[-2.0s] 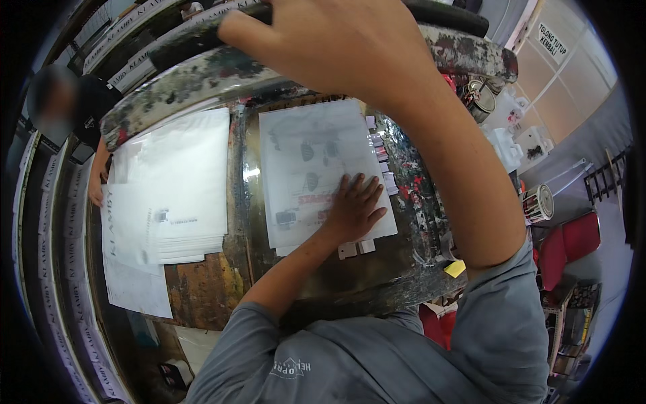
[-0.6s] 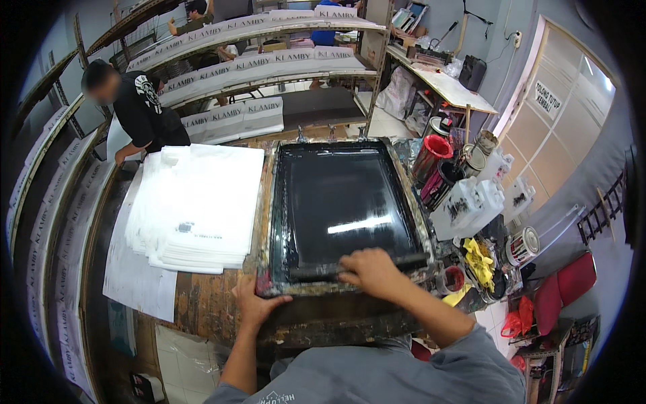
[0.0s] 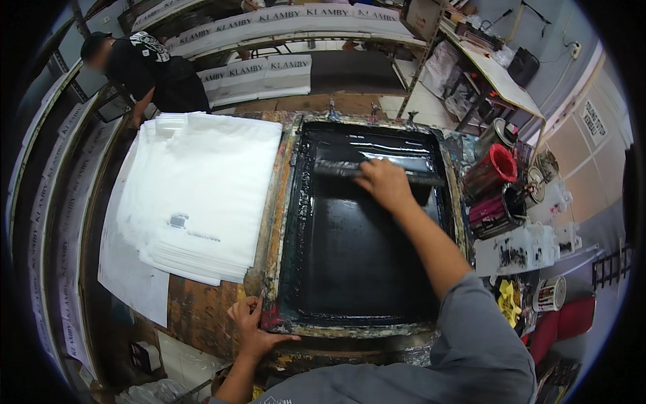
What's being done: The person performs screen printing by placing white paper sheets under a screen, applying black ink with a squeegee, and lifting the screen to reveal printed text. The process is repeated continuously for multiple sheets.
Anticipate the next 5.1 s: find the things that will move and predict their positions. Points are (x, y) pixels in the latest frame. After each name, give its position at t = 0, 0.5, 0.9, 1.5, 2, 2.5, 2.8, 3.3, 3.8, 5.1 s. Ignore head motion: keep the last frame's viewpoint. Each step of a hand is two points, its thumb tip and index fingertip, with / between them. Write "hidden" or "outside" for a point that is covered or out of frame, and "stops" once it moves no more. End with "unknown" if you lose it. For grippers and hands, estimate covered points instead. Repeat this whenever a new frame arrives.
ink-stained screen printing frame: (365, 222) (365, 222) (375, 231) (388, 135) (388, 107) (380, 158) (395, 138) (438, 140) (409, 149) (366, 226)
black squeegee: (378, 174) (381, 170) (386, 306) (476, 102) (478, 67) (484, 147) (491, 116) (509, 104) hidden (378, 192)
translucent white sheet: hidden hidden hidden (387, 283) (328, 224) (167, 222) (152, 230) (152, 230) hidden hidden
translucent white sheet: (212, 190) (212, 190) (212, 190) (212, 190) (212, 190) (212, 190) (210, 203) (373, 236) (380, 242) hidden
left hand: (298, 338)/(263, 305) (298, 334)/(257, 291) (295, 325)/(254, 283) (306, 163)/(302, 153) (233, 176)/(232, 182) (112, 249)/(100, 254) (264, 233)/(267, 209) (414, 278)/(416, 255) (327, 288)/(321, 260) (296, 340)/(264, 301)
right hand: (358, 181)/(367, 173) (357, 173)/(367, 164) (359, 315)/(373, 300) (452, 88)/(469, 103) (451, 62)/(462, 66) (437, 138)/(461, 129) (444, 100)/(462, 87) (452, 60)/(483, 116) (470, 50)/(482, 106) (358, 202)/(365, 191)

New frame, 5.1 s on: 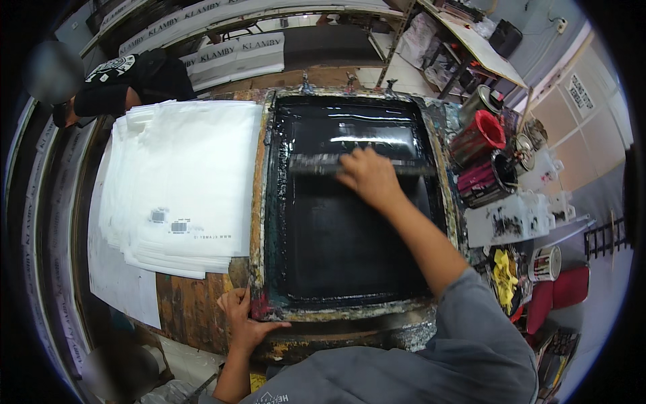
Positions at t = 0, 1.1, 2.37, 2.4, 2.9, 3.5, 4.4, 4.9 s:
ink-stained screen printing frame: (351, 202) (376, 205) (362, 124) (362, 126) (377, 123) (383, 110) (362, 192) (356, 201)
black squeegee: (361, 166) (404, 279) (476, 115) (477, 119) (475, 95) (430, 207) (390, 273) (365, 227)
translucent white sheet: hidden (352, 330) (171, 244) (165, 244) (148, 325) (148, 325) (148, 325) hidden
translucent white sheet: (202, 182) (202, 182) (202, 182) (202, 182) (312, 204) (367, 218) hidden hidden
left hand: (292, 327)/(254, 291) (246, 300)/(201, 253) (120, 258)/(115, 258) (115, 259)/(107, 259) (361, 249)/(364, 224) (328, 255)/(316, 228) (276, 306)/(248, 262) (290, 321)/(253, 285)
right hand: (341, 178)/(348, 165) (375, 290)/(401, 273) (424, 104)/(457, 98) (423, 112)/(457, 104) (401, 73)/(441, 76) (456, 22)/(478, 82) (367, 288)/(382, 260) (347, 243)/(353, 228)

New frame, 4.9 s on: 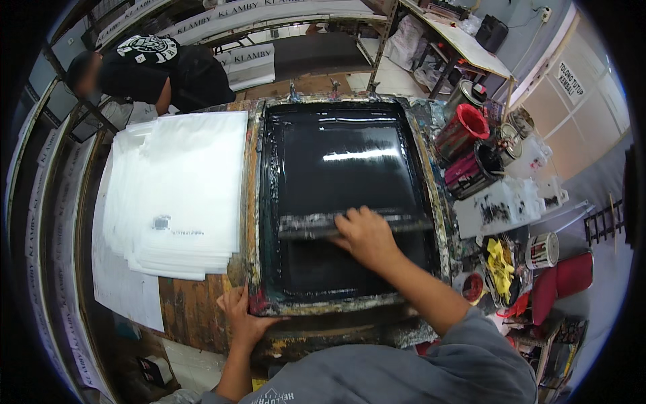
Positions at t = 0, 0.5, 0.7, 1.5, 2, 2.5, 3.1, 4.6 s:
ink-stained screen printing frame: (345, 202) (345, 202) (345, 202) (342, 168) (336, 89) (318, 122) (352, 129) (346, 220)
black squeegee: (355, 224) (340, 118) (350, 170) (414, 107) (394, 24) (413, 71) (422, 73) (379, 267)
translucent white sheet: hidden hidden hidden (335, 268) (335, 207) (181, 224) (130, 286) hidden
translucent white sheet: (194, 184) (194, 184) (194, 184) (194, 184) (194, 184) (230, 193) (284, 206) hidden
left hand: (288, 319)/(251, 285) (291, 321)/(244, 279) (290, 314)/(244, 276) (227, 169)/(209, 149) (263, 137)/(261, 135) (115, 247)/(111, 249) (341, 243)/(342, 220) (271, 304)/(235, 256)
right hand: (338, 241)/(344, 225) (320, 127)/(332, 119) (328, 181)/(339, 167) (371, 111)/(412, 108) (378, 8)/(414, 23) (369, 65)/(415, 72) (356, 66)/(401, 64) (355, 279)/(361, 246)

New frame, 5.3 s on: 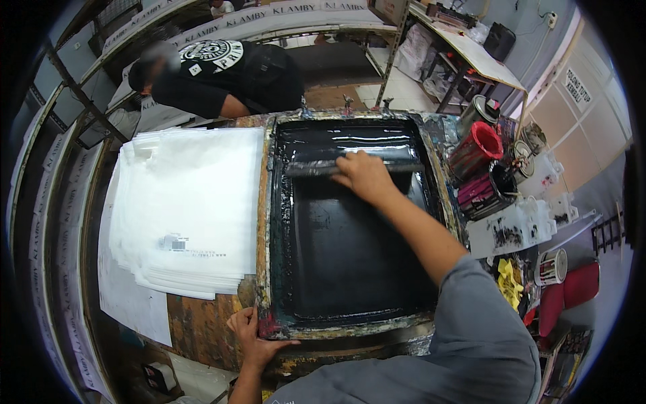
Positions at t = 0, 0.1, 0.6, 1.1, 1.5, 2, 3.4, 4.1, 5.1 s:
ink-stained screen printing frame: (355, 220) (355, 220) (355, 220) (374, 243) (358, 122) (350, 119) (412, 157) (380, 238) (356, 217)
black squeegee: (355, 168) (353, 146) (366, 201) (416, 281) (445, 64) (442, 58) hidden (427, 261) (352, 131)
translucent white sheet: hidden hidden hidden (355, 346) (358, 226) (289, 231) (161, 232) (161, 232) hidden
translucent white sheet: (202, 202) (202, 202) (202, 202) (202, 202) (202, 202) (202, 202) (371, 235) (375, 339) (375, 339)
left hand: (301, 343)/(260, 306) (301, 344)/(256, 304) (299, 334)/(253, 298) (243, 308)/(199, 262) (291, 157)/(285, 149) (189, 207)/(192, 212) (366, 277)/(365, 252) (262, 319)/(201, 252) (303, 346)/(254, 301)
right hand: (335, 179)/(344, 168) (331, 156)/(341, 147) (341, 209)/(353, 197) (382, 293)/(405, 273) (402, 40)/(439, 57) (413, 43)/(421, 37) (439, 83)/(469, 132) (363, 268)/(401, 190) (330, 142)/(341, 133)

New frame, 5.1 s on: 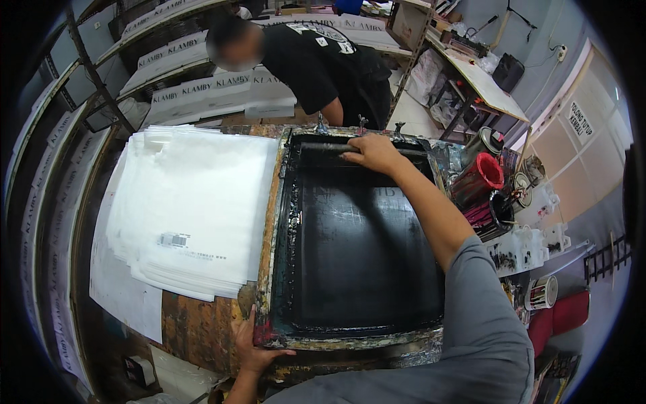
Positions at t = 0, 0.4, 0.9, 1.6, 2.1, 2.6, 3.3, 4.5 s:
ink-stained screen printing frame: (358, 234) (358, 234) (373, 242) (375, 162) (379, 172) (394, 174) (420, 170) (363, 237)
black squeegee: (363, 150) (367, 221) (410, 304) (455, 107) (466, 159) (473, 163) hidden (368, 317)
translucent white sheet: (380, 347) (380, 347) (380, 347) (358, 249) (205, 261) (166, 339) (166, 339) hidden
translucent white sheet: (207, 202) (207, 202) (207, 202) (207, 202) (207, 202) (263, 227) (377, 255) hidden
left hand: (297, 355)/(252, 306) (297, 344)/(252, 302) (265, 322)/(222, 275) (286, 166)/(288, 152) (128, 265)/(129, 266) (306, 261)/(310, 239) (344, 292)/(339, 263) (293, 341)/(261, 308)
right hand: (342, 159)/(352, 152) (345, 227)/(355, 215) (382, 315)/(398, 293) (443, 100)/(462, 101) (433, 163)/(452, 133) (427, 154)/(450, 129) (510, 147)/(496, 168) (353, 336)/(354, 319)

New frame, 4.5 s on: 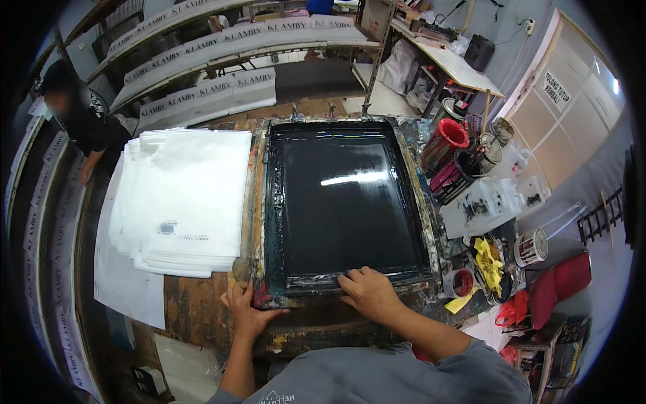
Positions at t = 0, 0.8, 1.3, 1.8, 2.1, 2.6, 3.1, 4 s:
ink-stained screen printing frame: (343, 207) (338, 205) (344, 201) (342, 137) (335, 107) (329, 131) (336, 134) (367, 123)
black squeegee: (355, 279) (337, 142) (369, 270) (385, 93) (373, 55) (382, 89) (387, 103) hidden
translucent white sheet: hidden hidden hidden (347, 220) (344, 206) (244, 233) (131, 249) (131, 249)
translucent white sheet: (197, 192) (197, 192) (197, 192) (197, 192) (197, 192) (197, 192) (204, 209) (350, 216)
left hand: (288, 313)/(256, 282) (289, 319)/(249, 283) (277, 299)/(244, 269) (259, 170)/(257, 170) (286, 149)/(284, 143) (167, 244)/(171, 248) (202, 240)/(196, 220) (355, 254)/(354, 232)
right hand: (343, 300)/(342, 281) (316, 149)/(326, 142) (343, 283)/(354, 266) (342, 89)/(375, 95) (347, 49)/(370, 51) (347, 92)/(378, 87) (351, 102)/(376, 91) (369, 74)/(406, 113)

